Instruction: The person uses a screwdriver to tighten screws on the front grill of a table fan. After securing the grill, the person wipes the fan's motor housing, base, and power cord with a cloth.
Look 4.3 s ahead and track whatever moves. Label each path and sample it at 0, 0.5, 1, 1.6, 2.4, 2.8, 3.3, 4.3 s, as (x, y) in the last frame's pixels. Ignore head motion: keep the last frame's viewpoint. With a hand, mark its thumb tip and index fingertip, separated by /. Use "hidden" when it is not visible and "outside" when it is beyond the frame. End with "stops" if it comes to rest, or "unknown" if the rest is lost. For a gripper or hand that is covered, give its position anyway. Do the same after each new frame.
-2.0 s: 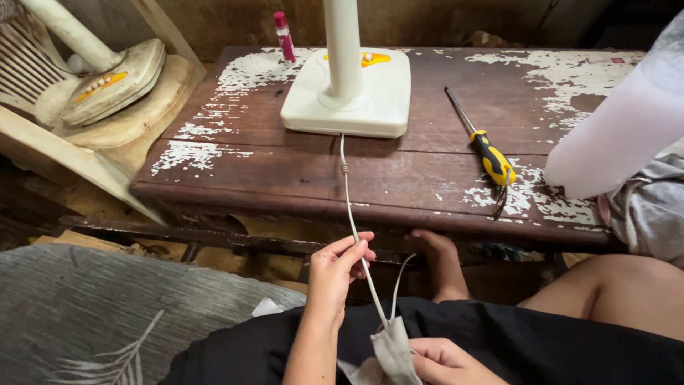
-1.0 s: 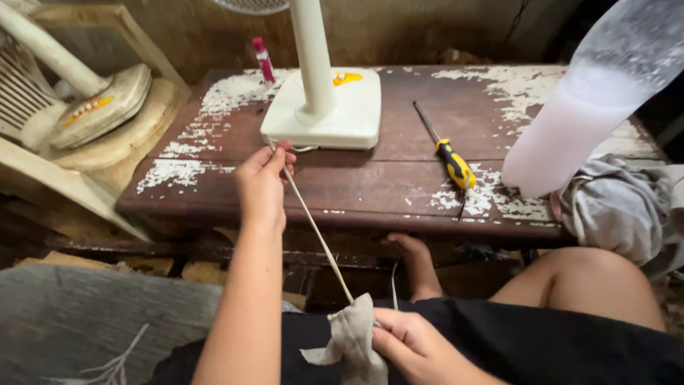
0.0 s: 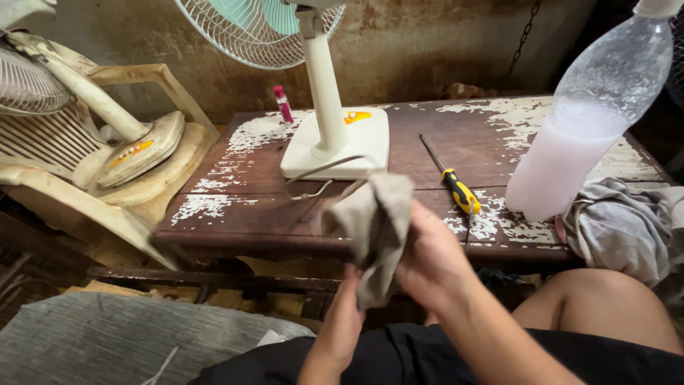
grey-brown wiping cloth: (376, 230) (385, 230) (414, 216) (412, 220) (404, 216) (430, 202) (408, 219) (387, 227)
white fan power cord: (347, 163) (444, 214) (372, 237) (382, 252) (392, 264) (403, 277) (404, 267) (396, 262)
left hand: (349, 270)/(380, 263) (408, 262)/(385, 234) (394, 265)/(398, 264) (375, 264)/(380, 268) (387, 283)/(395, 284) (387, 300)/(393, 304) (393, 281)/(400, 295) (387, 291)/(392, 309)
right hand: (402, 199)/(381, 194) (415, 239)/(396, 230) (435, 211)/(418, 210) (451, 186)/(414, 202) (428, 186)/(405, 189) (447, 162)/(434, 173) (426, 173)/(417, 195) (395, 195)/(384, 205)

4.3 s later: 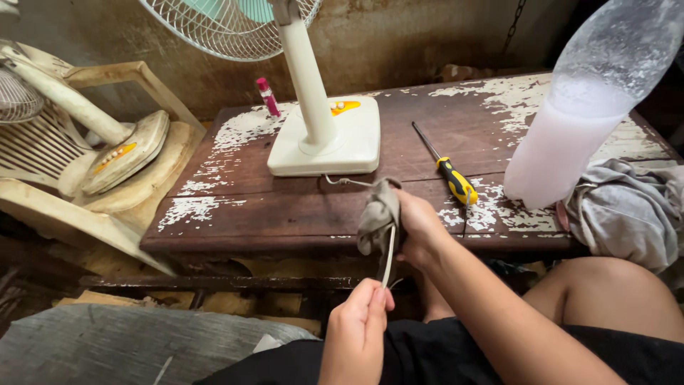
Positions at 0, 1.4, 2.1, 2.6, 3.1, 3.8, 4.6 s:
grey-brown wiping cloth: (378, 219) (435, 249) (399, 215) (328, 177) (356, 183) (384, 185) (361, 186)
white fan power cord: (389, 257) (407, 157) (300, 133) (196, 109) (312, 177) (336, 167) hidden
left hand: (379, 289)/(386, 307) (392, 129)/(427, 145) (203, 145)/(248, 131) (321, 238)/(332, 242) (360, 216)/(365, 222) (380, 192)/(379, 188) (365, 181)/(367, 191)
right hand: (385, 186)/(373, 197) (443, 210)/(433, 229) (392, 184)/(388, 210) (340, 148)/(326, 171) (362, 175)/(366, 183) outside outside

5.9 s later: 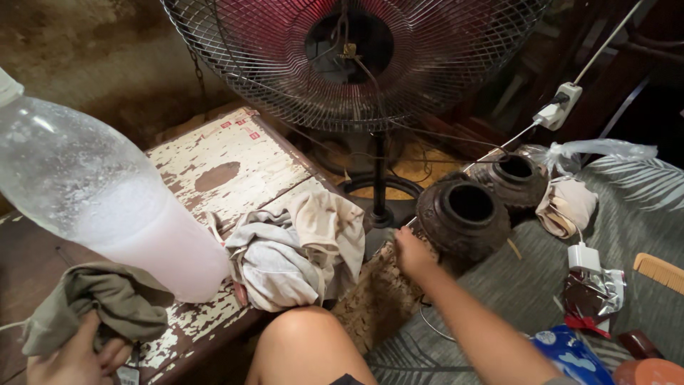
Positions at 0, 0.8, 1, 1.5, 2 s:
grey-brown wiping cloth: (96, 304) (120, 275) stops
white fan power cord: (11, 326) outside outside outside outside
left hand: (91, 311)/(94, 305) (117, 281)/(125, 275) (117, 282)/(126, 279) (115, 285)/(123, 280) (117, 287)/(120, 289)
right hand: (397, 245)/(394, 236) (401, 247)/(402, 235) (405, 248)/(408, 235) (408, 252)/(420, 234) (407, 243)/(414, 242)

